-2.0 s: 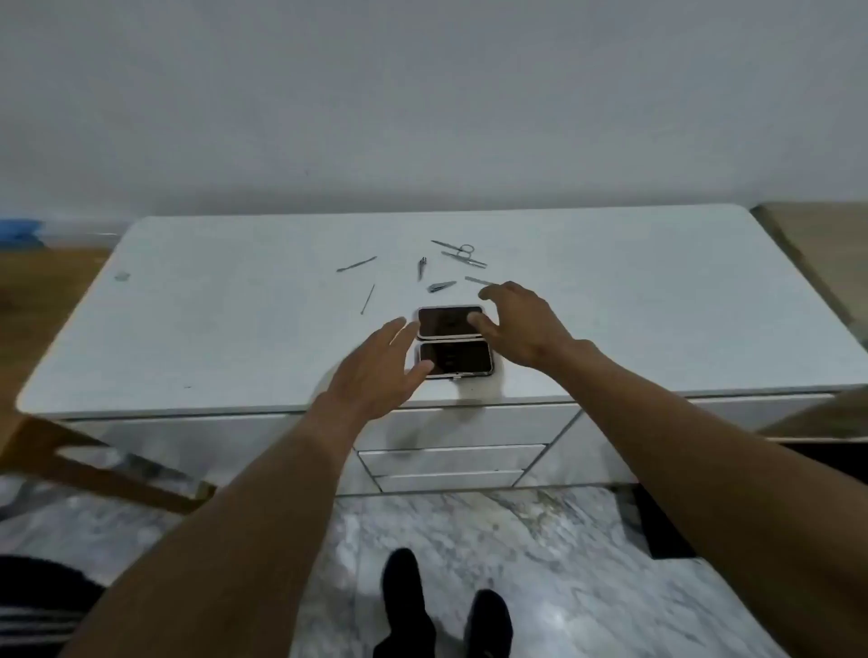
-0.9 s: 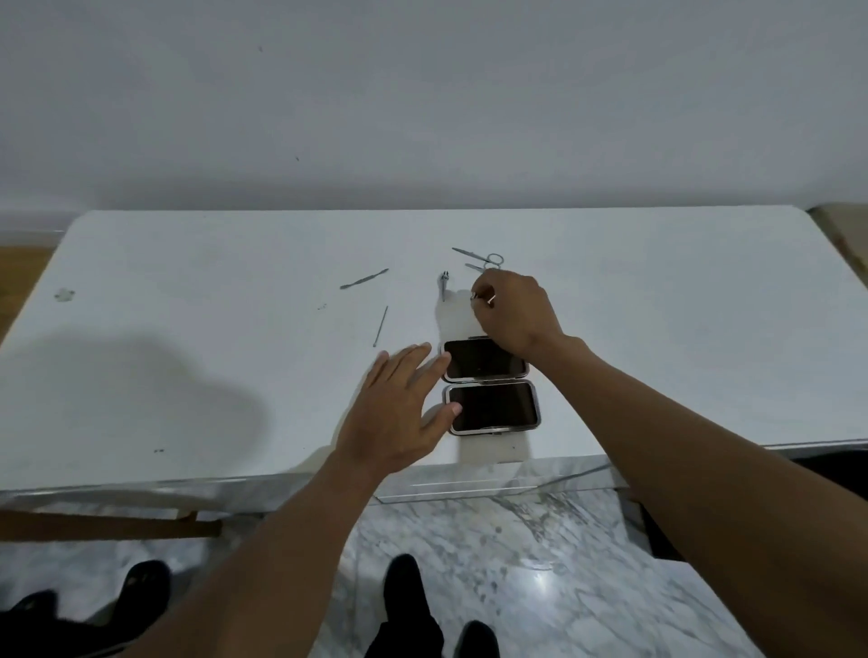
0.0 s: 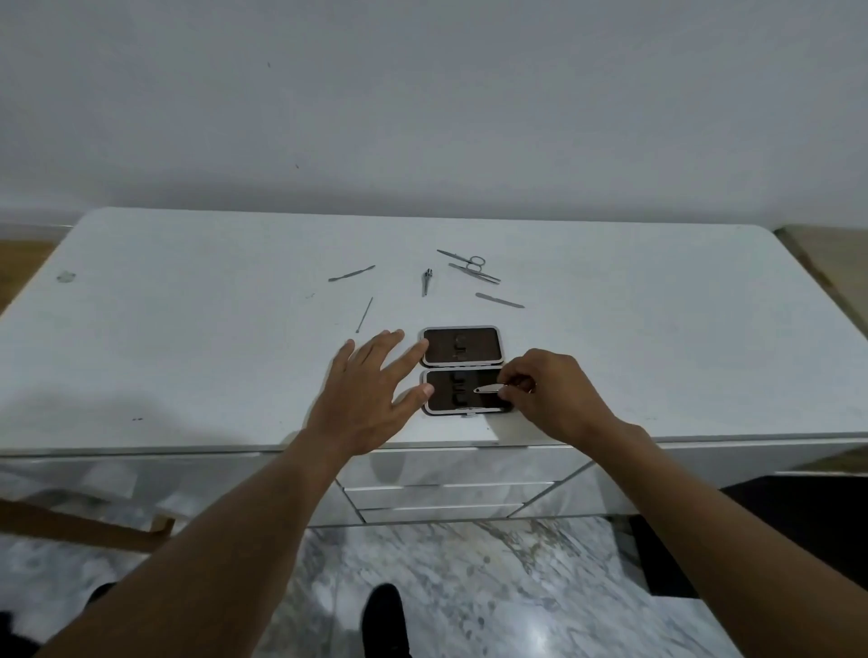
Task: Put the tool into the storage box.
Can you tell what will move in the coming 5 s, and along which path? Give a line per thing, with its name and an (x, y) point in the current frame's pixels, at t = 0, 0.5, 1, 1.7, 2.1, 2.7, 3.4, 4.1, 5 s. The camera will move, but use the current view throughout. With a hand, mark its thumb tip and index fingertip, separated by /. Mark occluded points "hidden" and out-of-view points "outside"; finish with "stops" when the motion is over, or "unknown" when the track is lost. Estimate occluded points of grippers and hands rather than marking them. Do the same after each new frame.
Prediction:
silver nail clipper: (492, 388) (482, 398) (465, 398) (455, 401) stops
slanted silver nail clipper: (426, 281) (426, 281) (426, 281) (426, 281) (426, 281) (426, 281) (422, 282) (474, 308) (483, 378)
right hand: (502, 387)/(500, 383) (492, 396)/(487, 392) (484, 397)/(477, 389) (477, 398)/(466, 392) (474, 396)/(467, 391) (442, 276)/(434, 278) (443, 278)/(438, 279) (482, 311)/(481, 305) (494, 378)/(486, 371)

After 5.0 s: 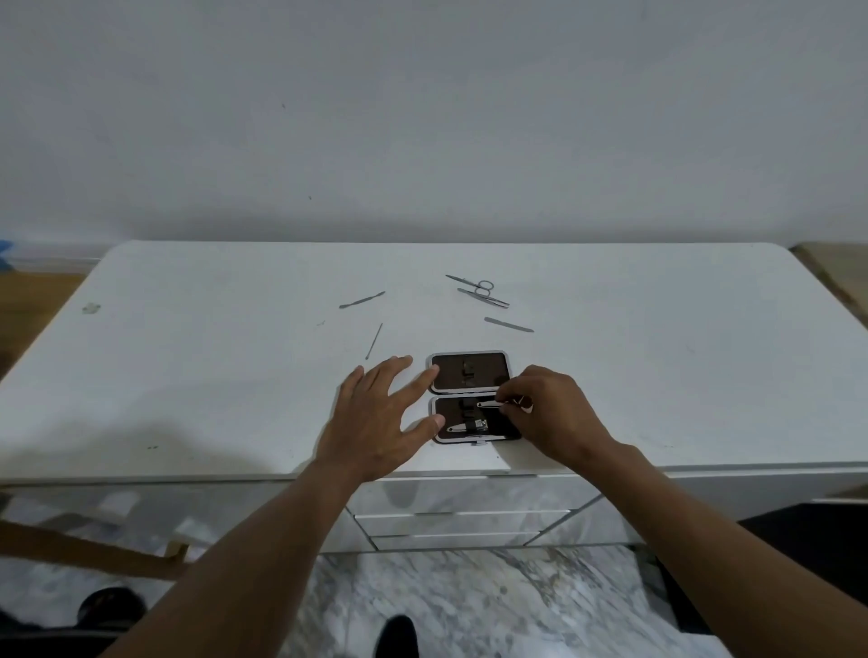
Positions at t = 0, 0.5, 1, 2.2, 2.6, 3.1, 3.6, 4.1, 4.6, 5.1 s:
slanted silver nail clipper: (492, 404) (486, 403) (464, 403) stops
small metal scissors: (475, 284) (475, 284) (475, 284) (475, 284) (475, 284) (471, 285) (473, 278) (482, 317) (509, 401) (509, 407)
right hand: (502, 404)/(495, 397) (501, 401)/(491, 396) (485, 403)/(469, 398) (493, 336)/(484, 328) (484, 297)/(480, 295) (497, 284)/(489, 280) (495, 276)/(492, 279) (503, 310)/(509, 320) (525, 399)/(526, 406) (531, 401)/(532, 407)

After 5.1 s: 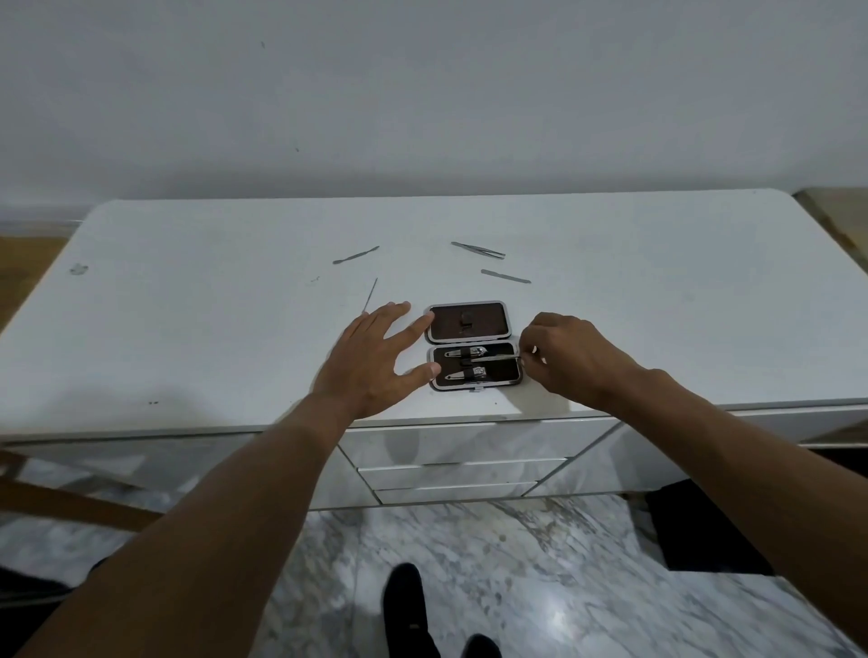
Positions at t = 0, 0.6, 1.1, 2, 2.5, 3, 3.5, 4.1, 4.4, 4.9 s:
small metal scissors: (507, 357) (507, 356) (504, 358) (479, 363) stops
right hand: (528, 348)/(529, 355) (527, 347)/(528, 354) (525, 347)/(523, 353) (496, 353)/(494, 362) (497, 352)/(493, 362) (510, 295)/(506, 300) (493, 266)/(494, 267) (487, 272)/(492, 264) (492, 265)/(485, 263) (511, 271)/(493, 266)

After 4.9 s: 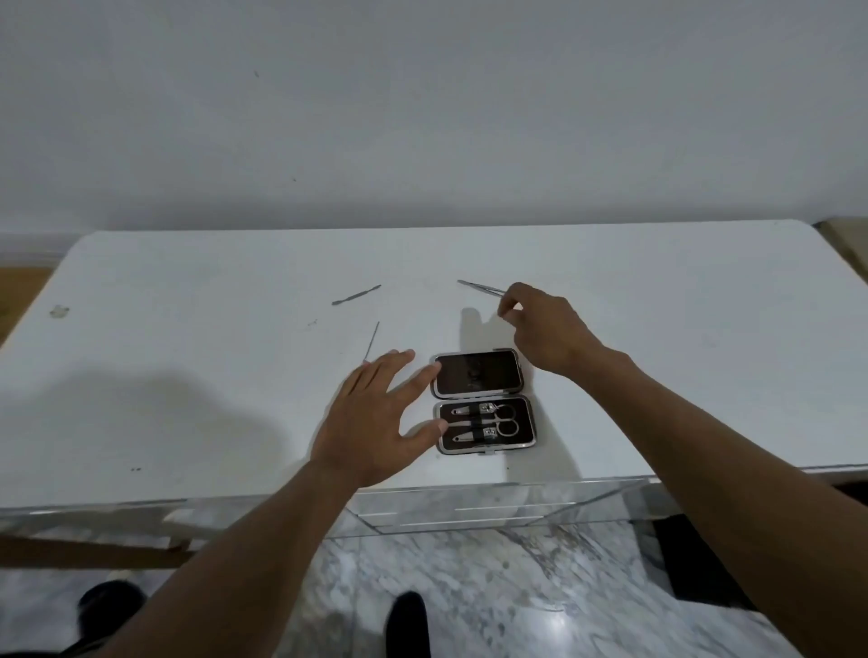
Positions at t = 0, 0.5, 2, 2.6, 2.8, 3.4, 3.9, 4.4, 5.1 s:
flat metal nail file: (511, 312) (518, 373) (495, 382) (492, 382) (490, 382) (477, 386) (472, 384) stops
right hand: (523, 319)/(504, 313) (507, 375)/(507, 376) (531, 383)/(498, 383) (537, 382)/(507, 387) (534, 378)/(508, 384) (504, 377)/(488, 374) (497, 373)/(487, 376) (493, 372)/(484, 373) (496, 283)/(498, 283)

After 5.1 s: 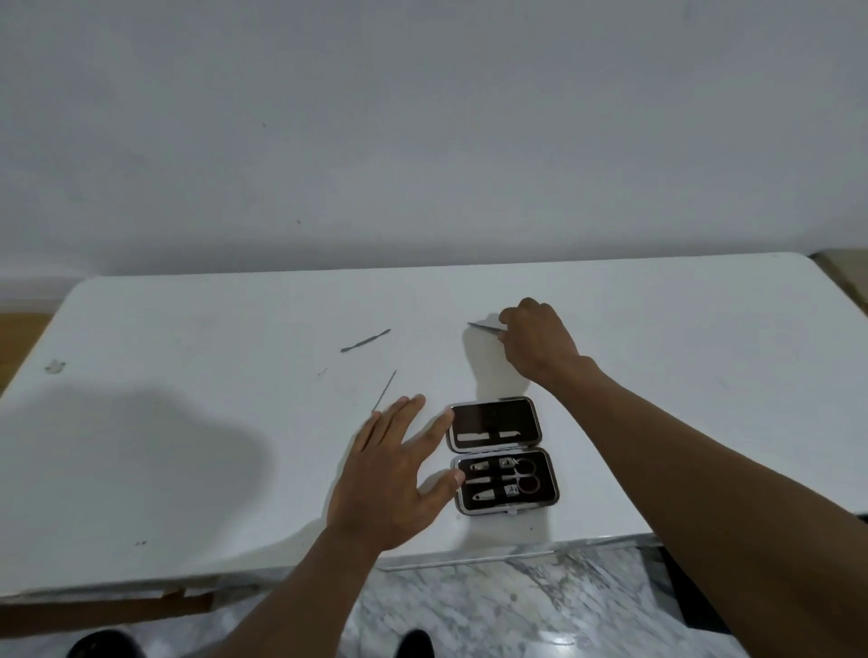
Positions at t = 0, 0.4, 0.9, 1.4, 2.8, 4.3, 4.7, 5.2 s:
metal tweezers: (492, 328) (497, 340) (519, 395) (523, 426) (484, 424) stops
thin metal ear pick: (384, 391) (384, 391) (384, 391) (384, 391) (384, 391) (369, 376) (367, 376) (462, 363)
right hand: (508, 330)/(510, 328) (518, 347)/(516, 339) (543, 395)/(532, 396) (547, 418)/(534, 413) (520, 417)/(508, 419) (379, 371)/(380, 369) (378, 379)/(380, 359) (457, 346)/(442, 352)

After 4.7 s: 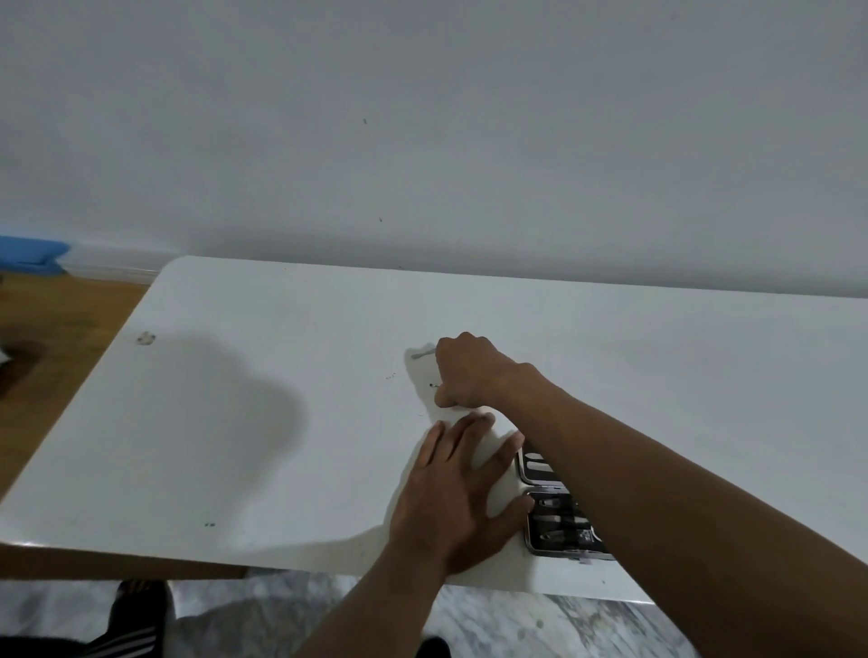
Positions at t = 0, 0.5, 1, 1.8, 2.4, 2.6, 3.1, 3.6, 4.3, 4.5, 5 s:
thin metal ear pick: (437, 387) (540, 388) (599, 443) (597, 453) (567, 450) (559, 449) (550, 446) (543, 445) stops
right hand: (448, 392)/(452, 372) (538, 370)/(520, 374) (612, 443)/(602, 443) (641, 454)/(613, 453) (616, 451)/(593, 452) (610, 449)/(583, 447) (597, 446)/(569, 447) (550, 400)/(537, 401) (447, 341)/(447, 341) (455, 337)/(447, 335) (440, 343)/(441, 329)

